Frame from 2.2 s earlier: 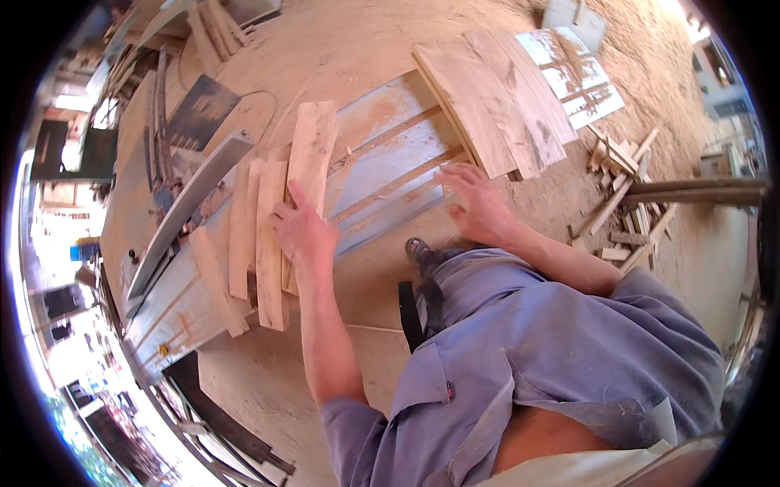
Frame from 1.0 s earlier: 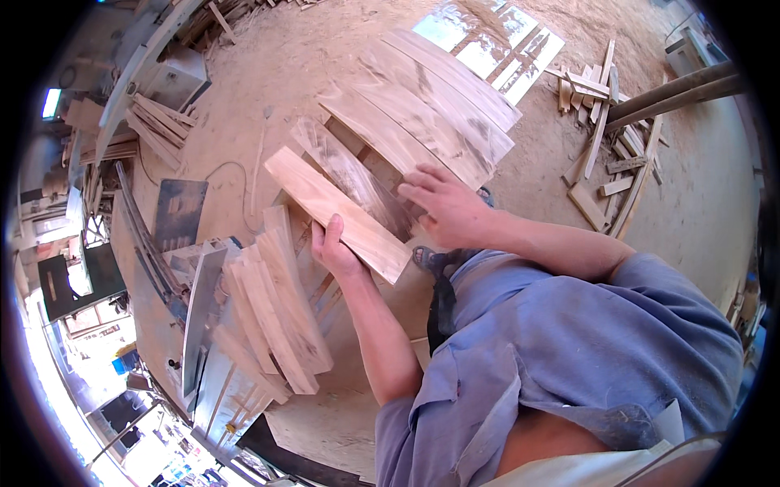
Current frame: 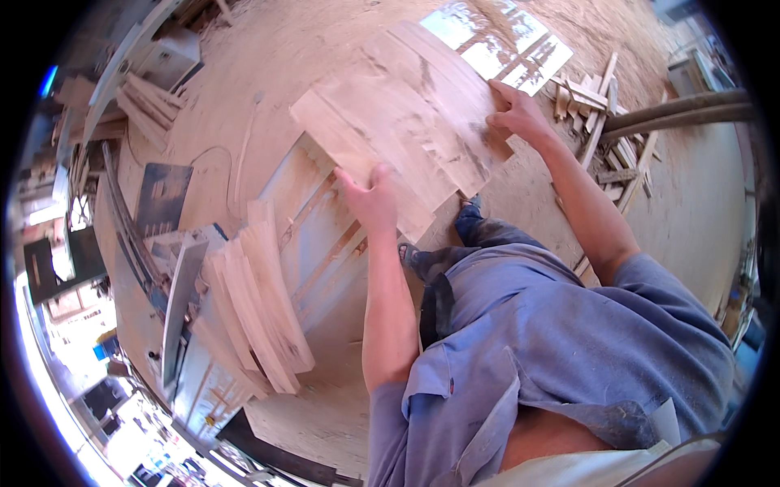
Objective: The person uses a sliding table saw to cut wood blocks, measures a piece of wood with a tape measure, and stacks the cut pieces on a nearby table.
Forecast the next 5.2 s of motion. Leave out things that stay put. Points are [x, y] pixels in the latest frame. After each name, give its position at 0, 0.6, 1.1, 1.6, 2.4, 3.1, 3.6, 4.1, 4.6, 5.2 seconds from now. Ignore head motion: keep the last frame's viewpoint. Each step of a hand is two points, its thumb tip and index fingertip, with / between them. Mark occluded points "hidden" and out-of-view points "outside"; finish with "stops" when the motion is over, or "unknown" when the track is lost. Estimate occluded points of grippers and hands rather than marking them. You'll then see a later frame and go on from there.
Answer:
pale wood plank with knot: hidden [264, 313] [267, 288] [268, 286] [338, 187] [344, 182] stops
speckled wood plank: hidden hidden hidden [251, 312] [251, 312] [254, 305] [261, 274] [299, 232] [315, 210] [330, 204]
left hand: [379, 168]/[338, 167] [294, 266]/[245, 268] [283, 294]/[248, 284] [297, 297]/[251, 286] [349, 198]/[315, 190] [277, 297]/[241, 291] [284, 271]/[244, 254] [314, 218]/[271, 211] [339, 225]/[302, 218] [254, 297]/[219, 294]
right hand: [491, 119]/[490, 84] [518, 115]/[521, 89] [523, 146]/[521, 124] [515, 188]/[516, 168] [530, 172]/[532, 158] [543, 189]/[544, 174] [543, 237]/[543, 223] [533, 262]/[533, 251] [525, 240]/[521, 229] [486, 252]/[485, 238]

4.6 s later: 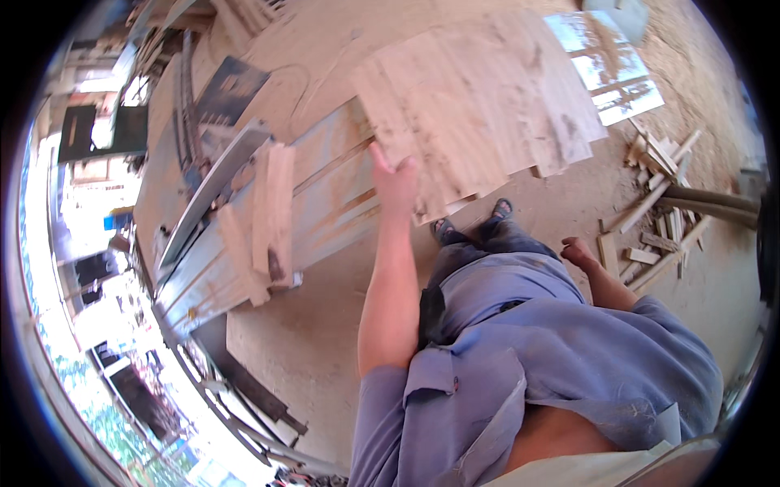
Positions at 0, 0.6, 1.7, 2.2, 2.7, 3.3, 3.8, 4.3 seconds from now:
wood plank with dark end: [280, 213] [284, 213] [294, 203] [374, 160] stops
short tan wood plank: [261, 209] [261, 209] [280, 201] hidden hidden hidden hidden hidden
narrow wood block: [241, 256] [241, 256] [241, 256] [241, 256] [242, 259] [276, 224] [290, 210] [290, 211]
left hand: [408, 160]/[373, 142] [293, 203]/[258, 190] [312, 220]/[280, 204] [372, 163]/[363, 160] [269, 213]/[245, 212] [276, 224]/[251, 220] [292, 206]/[268, 198] [294, 207]/[269, 199]
right hand: [561, 253]/[561, 242] [524, 248]/[527, 235] [445, 265]/[439, 242] [481, 268]/[476, 247] [480, 265]/[474, 244] [577, 179]/[585, 155] [568, 144]/[571, 110] [541, 143]/[534, 103]

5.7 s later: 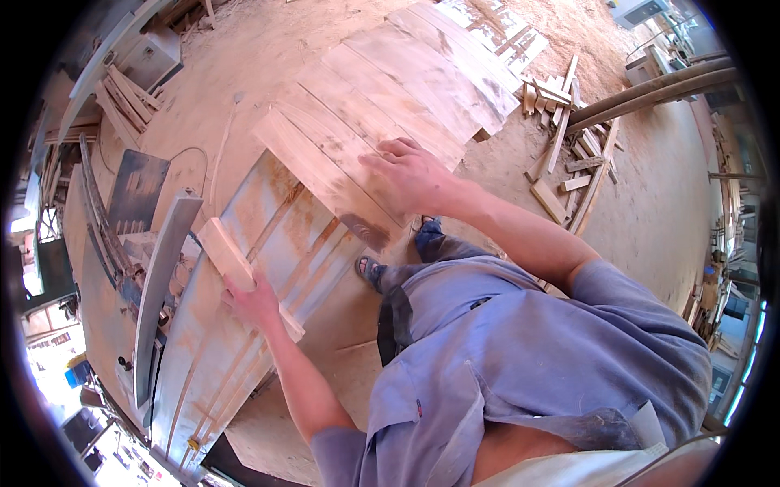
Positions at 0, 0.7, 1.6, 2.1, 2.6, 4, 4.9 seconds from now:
narrow wood block: [249, 280] [303, 207] [336, 158] [359, 138] [360, 137] hidden hidden
left hand: [254, 276]/[225, 277] [300, 209]/[270, 212] [358, 158]/[304, 156] [377, 131]/[324, 128] [365, 125]/[320, 122] [430, 81]/[402, 56] [544, 208]/[540, 196]
right hand: [395, 185]/[361, 160] [439, 185]/[417, 161] [495, 133]/[508, 125] [473, 337]/[475, 330] [500, 237]/[502, 229] [549, 223]/[548, 219] [562, 229]/[560, 229]

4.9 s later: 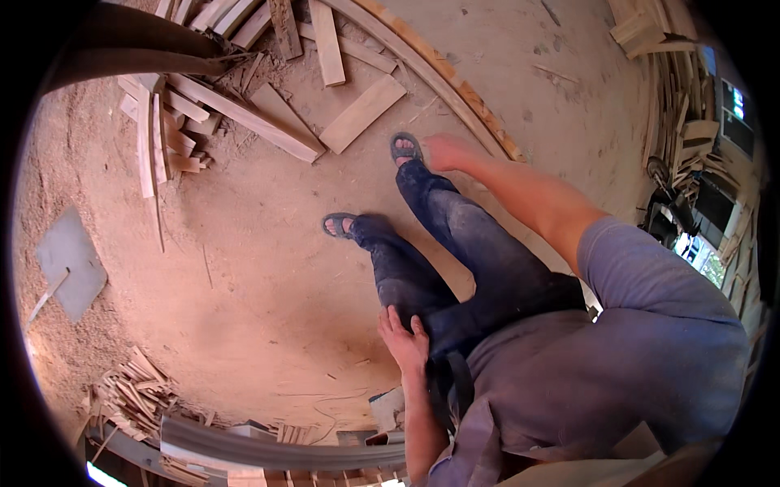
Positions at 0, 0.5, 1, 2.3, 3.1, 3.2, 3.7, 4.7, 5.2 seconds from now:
rectangular wood offcut: [362, 114] [362, 115] [377, 132] [355, 115] [355, 115] [355, 115] [355, 115] [355, 115] hidden
tapered wood board: [285, 114] [285, 114] [285, 114] [288, 116] [317, 242] [317, 251] [328, 430] [439, 458] [453, 460]
left hand: [415, 321]/[391, 310] [387, 309]/[368, 302] [381, 310]/[362, 306] [381, 302]/[362, 299] [381, 288]/[370, 285] [373, 285]/[364, 282] [330, 417]/[299, 377] [465, 451]/[456, 437] [456, 451]/[447, 446]
right hand: [431, 162]/[426, 151] [369, 121]/[354, 106] [384, 133]/[377, 126] [315, 159]/[311, 131] [382, 223]/[347, 235] [383, 231]/[346, 241] [416, 403]/[331, 380] [448, 434]/[434, 432] [464, 441]/[449, 450]

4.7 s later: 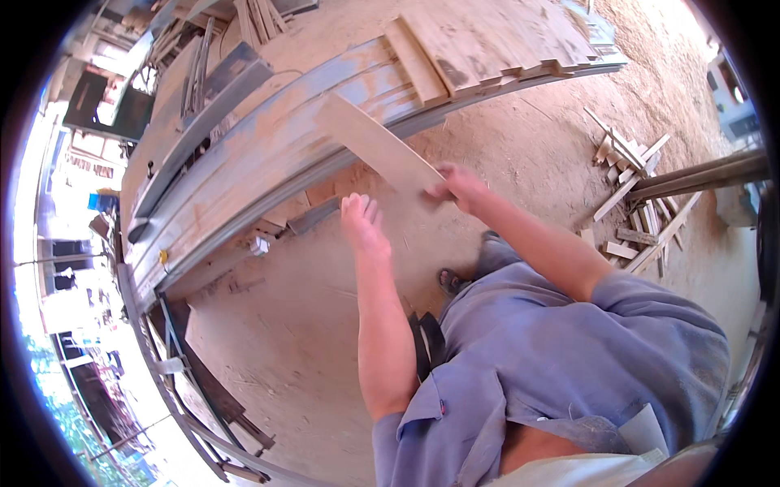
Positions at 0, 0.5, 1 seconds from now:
tapered wood board: [381, 149] [322, 169] [231, 197]
left hand: [353, 194]/[353, 196] [350, 182]/[351, 175] [246, 211]/[247, 200]
right hand: [427, 190]/[426, 174] [377, 204]/[367, 172] [326, 199]/[307, 186]

